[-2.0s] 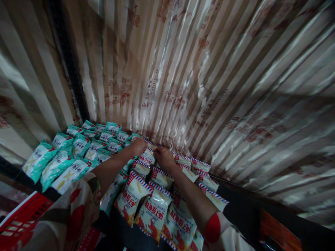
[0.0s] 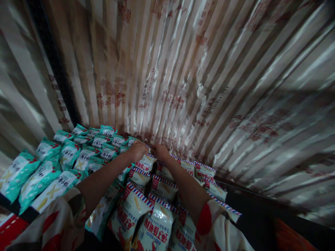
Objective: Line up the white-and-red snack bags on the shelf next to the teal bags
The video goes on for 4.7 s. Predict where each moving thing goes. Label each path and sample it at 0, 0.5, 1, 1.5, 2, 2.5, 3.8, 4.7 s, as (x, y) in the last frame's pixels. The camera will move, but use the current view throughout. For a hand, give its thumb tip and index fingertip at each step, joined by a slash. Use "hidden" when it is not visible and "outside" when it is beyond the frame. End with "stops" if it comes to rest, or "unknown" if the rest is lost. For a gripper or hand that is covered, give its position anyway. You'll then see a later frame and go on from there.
right hand: (152, 150)/(152, 150) (152, 150)/(151, 152) (166, 156)/(163, 156) (172, 184)/(166, 186) (171, 210)/(168, 213) (167, 208)/(164, 207) (168, 185)/(166, 184) (167, 182)/(165, 183)

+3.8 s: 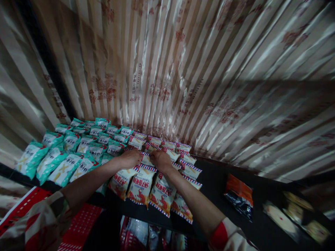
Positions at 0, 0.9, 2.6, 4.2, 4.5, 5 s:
left hand: (138, 161)/(138, 166) (142, 154)/(147, 155) unknown
right hand: (152, 156)/(152, 157) (152, 154)/(151, 156) (152, 145)/(151, 145) unknown

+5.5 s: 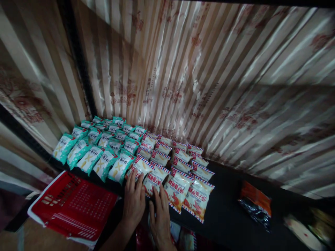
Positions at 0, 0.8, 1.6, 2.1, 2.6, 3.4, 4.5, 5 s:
left hand: (141, 187)/(143, 174) (141, 187)/(143, 174) (133, 185)/(137, 173) (134, 186)/(137, 176) (160, 210)/(169, 204) (164, 189)/(170, 183) (171, 172)/(175, 170) (170, 163)/(175, 162)
right hand: (152, 203)/(154, 189) (149, 199)/(154, 185) (153, 194)/(155, 180) (155, 197)/(157, 183) (184, 202)/(186, 189) (180, 195)/(180, 184) (188, 168)/(185, 165) (187, 165)/(184, 168)

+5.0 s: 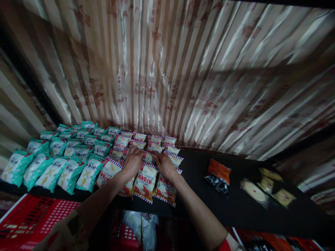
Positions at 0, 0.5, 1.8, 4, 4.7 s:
left hand: (140, 157)/(145, 155) (143, 154)/(148, 156) (143, 146)/(149, 143) (147, 145)/(150, 146) (147, 145)/(151, 145)
right hand: (156, 155)/(154, 160) (161, 150)/(160, 150) (155, 144)/(154, 146) (154, 141)/(154, 143) (155, 140)/(155, 140)

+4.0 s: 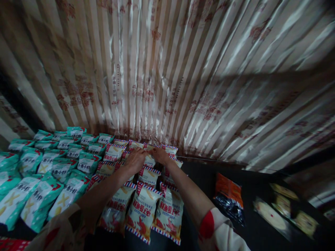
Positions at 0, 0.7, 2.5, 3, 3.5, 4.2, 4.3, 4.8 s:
left hand: (143, 158)/(147, 158) (144, 158)/(148, 158) (145, 159)/(149, 158) (146, 161)/(151, 157) (156, 201)/(162, 194) (156, 209)/(162, 194) stops
right hand: (152, 152)/(151, 154) (153, 151)/(153, 150) (174, 152)/(170, 156) (186, 158)/(180, 161) (184, 164)/(176, 171) (181, 163)/(172, 170) (182, 162)/(173, 169) (180, 161)/(172, 166)

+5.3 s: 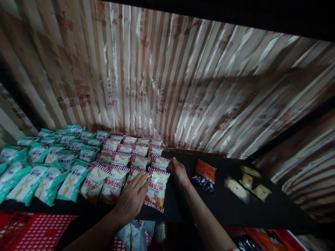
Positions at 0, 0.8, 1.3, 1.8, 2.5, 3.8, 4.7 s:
white-and-red snack bag: (134, 181) (134, 181) (134, 181) (134, 181) (133, 190) (133, 184) (129, 188)
left hand: (144, 193)/(151, 184) (136, 213)/(147, 199) (136, 213)/(148, 199) (135, 215)/(147, 201) (129, 235)/(141, 215) (145, 191)/(148, 177) (99, 200)/(101, 183)
right hand: (173, 157)/(168, 160) (171, 173)/(163, 170) (171, 175)/(165, 169) (174, 182)/(167, 175) (160, 195)/(160, 192) (161, 178)/(162, 170) (127, 202)/(127, 187)

